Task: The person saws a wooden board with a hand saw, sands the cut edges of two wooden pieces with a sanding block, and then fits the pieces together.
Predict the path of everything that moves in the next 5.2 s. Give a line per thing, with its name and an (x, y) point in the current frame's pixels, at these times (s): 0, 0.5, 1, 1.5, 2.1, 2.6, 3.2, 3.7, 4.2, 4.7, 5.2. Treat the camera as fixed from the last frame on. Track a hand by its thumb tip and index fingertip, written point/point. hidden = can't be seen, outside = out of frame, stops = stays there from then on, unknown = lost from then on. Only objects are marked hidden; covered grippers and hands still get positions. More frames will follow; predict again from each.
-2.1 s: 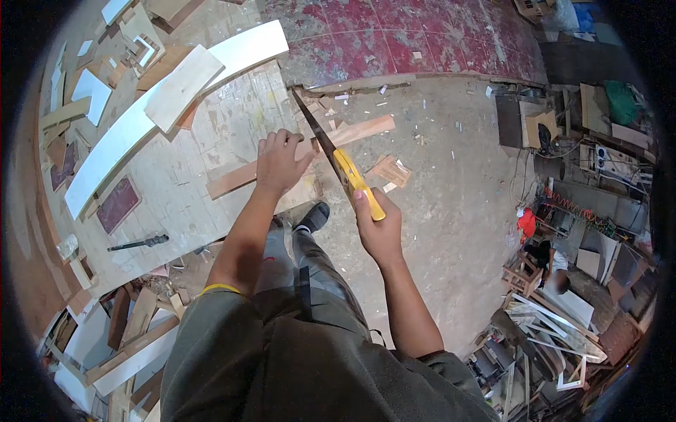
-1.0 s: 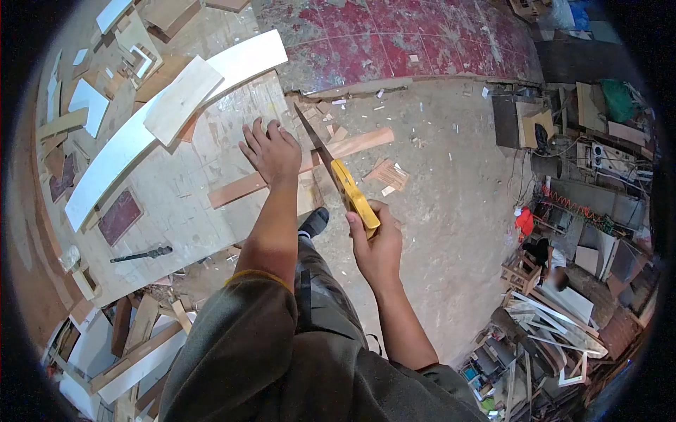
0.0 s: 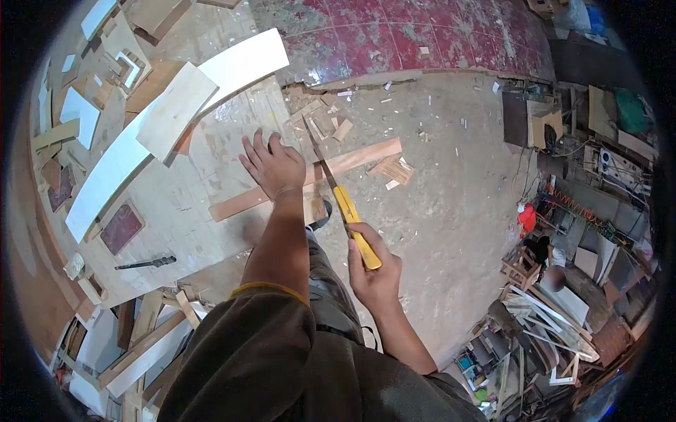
hand saw with yellow handle: (338, 192) (339, 194) (340, 193) (340, 185) (332, 184) (343, 192) (342, 191) (335, 186) (341, 185) (336, 177) (340, 186)
right hand: (348, 245)/(353, 227) (350, 249)/(356, 233) (353, 241)/(356, 225) (352, 240)/(355, 223) (345, 240)/(347, 223) (358, 246)/(363, 231) (357, 247)/(362, 232) (344, 238)/(347, 222) (356, 238)/(359, 222) (351, 229)/(354, 215) (356, 246)/(359, 232)

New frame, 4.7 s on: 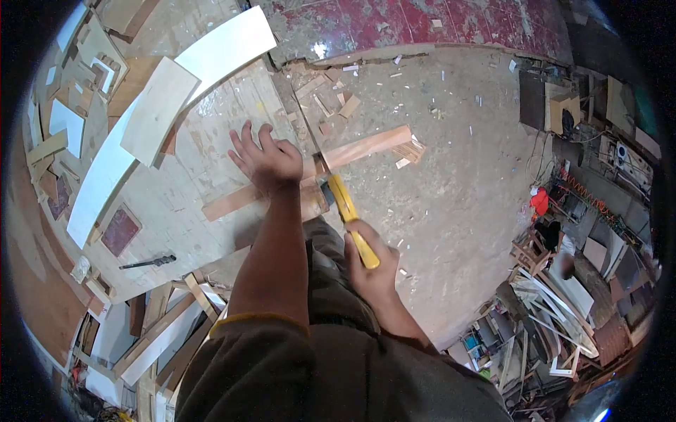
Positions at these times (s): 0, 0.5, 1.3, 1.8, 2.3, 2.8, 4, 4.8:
hand saw with yellow handle: (333, 179) (338, 192) (328, 189) (348, 214) (345, 214) (342, 209) (337, 194) (341, 202)
right hand: (350, 240)/(353, 225) (355, 260)/(358, 247) (342, 250)/(342, 239) (361, 265)/(362, 253) (359, 274)/(360, 264) (353, 268)/(356, 258) (355, 265)/(359, 254) (350, 257)/(354, 247)

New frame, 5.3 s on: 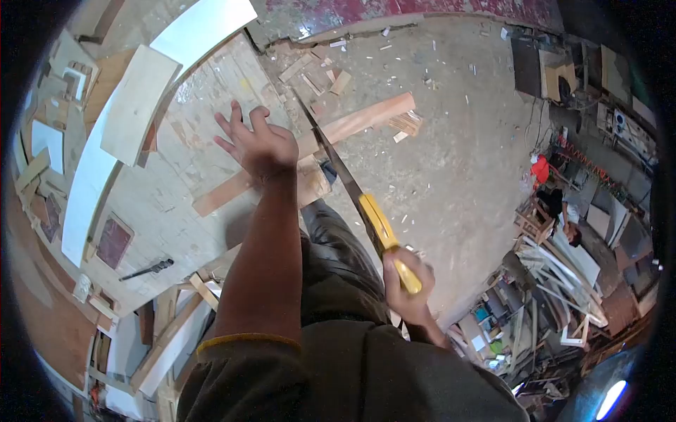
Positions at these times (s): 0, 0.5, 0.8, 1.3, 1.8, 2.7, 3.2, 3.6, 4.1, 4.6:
hand saw with yellow handle: (357, 195) (351, 191) (336, 154) (335, 156) (345, 178) (343, 173) (352, 181) (454, 223) (425, 260) (439, 266)
reddish wooden board: (304, 146) (305, 145) (304, 145) (304, 145) (306, 143) (307, 144) (306, 143) (305, 141) (320, 147) (315, 148)
left hand: (264, 128)/(264, 112) (266, 128)/(265, 110) (268, 130)/(268, 113) (262, 123)/(265, 110) (258, 116)/(262, 109) (263, 126)/(265, 118) (264, 125)/(265, 115) (265, 120)/(264, 114) (317, 163)/(309, 138) (308, 164)/(300, 136)
right hand: (379, 257)/(384, 246) (371, 255)/(375, 244) (358, 214)/(357, 203) (354, 219)/(356, 205) (369, 244)/(370, 232) (357, 224)/(354, 213) (375, 253)/(378, 241) (455, 270)/(457, 258) (434, 286)/(433, 277) (442, 290)/(443, 280)

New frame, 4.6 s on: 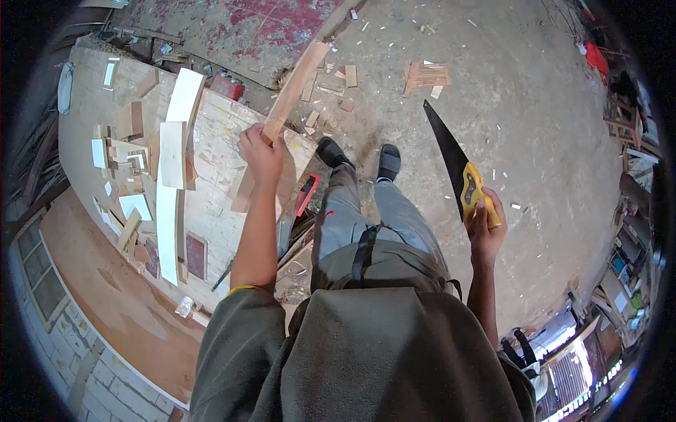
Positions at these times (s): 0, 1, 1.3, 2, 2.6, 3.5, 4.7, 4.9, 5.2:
hand saw with yellow handle: (462, 171) (449, 148) (423, 133) (345, 119) (297, 155) (290, 151) (294, 141) (285, 132) (294, 142)
reddish wooden board: (276, 121) (285, 133) (284, 129) (287, 136) (287, 135) (290, 135) stops
left hand: (280, 135)/(257, 119) (282, 141)/(271, 134) (265, 130)/(261, 123) (286, 146)/(266, 132) (249, 125)/(244, 120) (252, 131)/(243, 119) (256, 134)/(250, 123) (249, 128)/(245, 117) (253, 133)/(251, 123)
right hand: (481, 201)/(482, 189) (474, 176)/(475, 163) (452, 176)/(454, 161) (382, 186)/(385, 161) (343, 200)/(333, 179) (313, 190)/(305, 169) (317, 181)/(310, 161) (308, 176)/(307, 151) (322, 180)/(315, 163)

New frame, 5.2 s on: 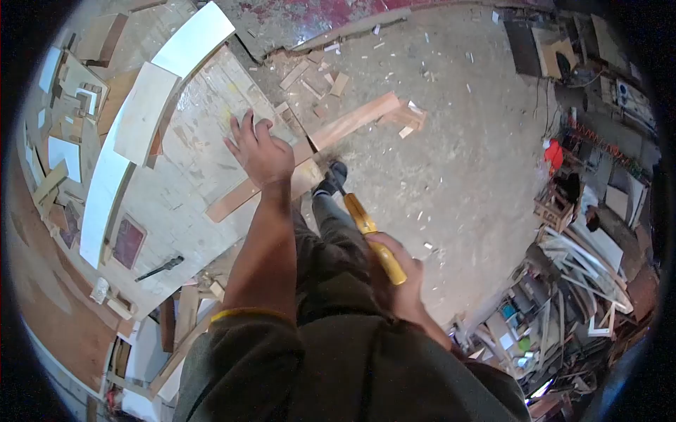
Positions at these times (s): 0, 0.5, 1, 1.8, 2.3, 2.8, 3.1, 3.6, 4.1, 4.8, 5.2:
hand saw with yellow handle: (346, 196) (349, 198) (459, 205) (437, 215) (365, 167) (375, 180) (377, 181) (423, 181) (389, 258) (182, 221) (182, 204)
reddish wooden board: (300, 152) (299, 150) (253, 178) (208, 187) stops
short reddish wooden piece: hidden hidden (307, 129) (307, 129) (307, 129) (303, 122) (313, 133) (380, 171) (235, 334) (136, 345) (138, 345)
left hand: (267, 137)/(269, 124) (267, 137)/(270, 129) (275, 133)/(271, 125) (352, 200)/(353, 190) (309, 143)/(306, 136) (296, 133)/(293, 120) (307, 136)/(306, 128) (361, 164)/(363, 162) (219, 273)/(222, 253) (132, 302)/(138, 292) (140, 304)/(144, 294)
right hand: (369, 251)/(371, 235) (369, 252)/(374, 236) (482, 257)/(479, 238) (445, 248)/(446, 239) (375, 196)/(376, 191) (387, 207)/(390, 207) (388, 209)/(389, 208) (431, 222)/(433, 216) (478, 278)/(451, 244) (195, 159)/(199, 172) (179, 149)/(208, 129)

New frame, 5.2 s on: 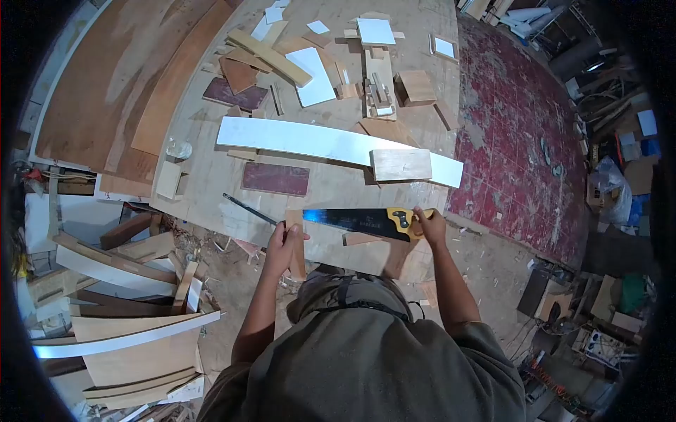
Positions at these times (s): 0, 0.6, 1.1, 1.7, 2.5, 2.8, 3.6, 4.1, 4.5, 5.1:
short reddish wooden piece: (296, 244) (352, 223) (379, 232) (387, 230) (433, 260) (457, 269) (488, 312) (478, 355) (515, 354) (539, 363)
maroon sanding block: (276, 178) (276, 178) (276, 178) (276, 178) (276, 178) (280, 184) (355, 251) (392, 270) (424, 291) (437, 302)
left hand: (295, 225)/(299, 225) (335, 207)/(337, 207) (272, 167)/(250, 196) (270, 160)/(237, 184) (278, 180)/(249, 184) (275, 170)/(270, 170) (315, 196)/(355, 172) (346, 208)/(401, 179) (393, 231)/(440, 195) (408, 240)/(453, 209)
right hand: (415, 208)/(423, 215) (360, 237)/(356, 221) (375, 243)/(380, 230) (382, 249)/(395, 246) (431, 264)/(433, 238) (467, 266)/(457, 245) (503, 309)/(493, 290) (446, 346)/(431, 321) (507, 350)/(468, 336) (549, 353)/(505, 344)

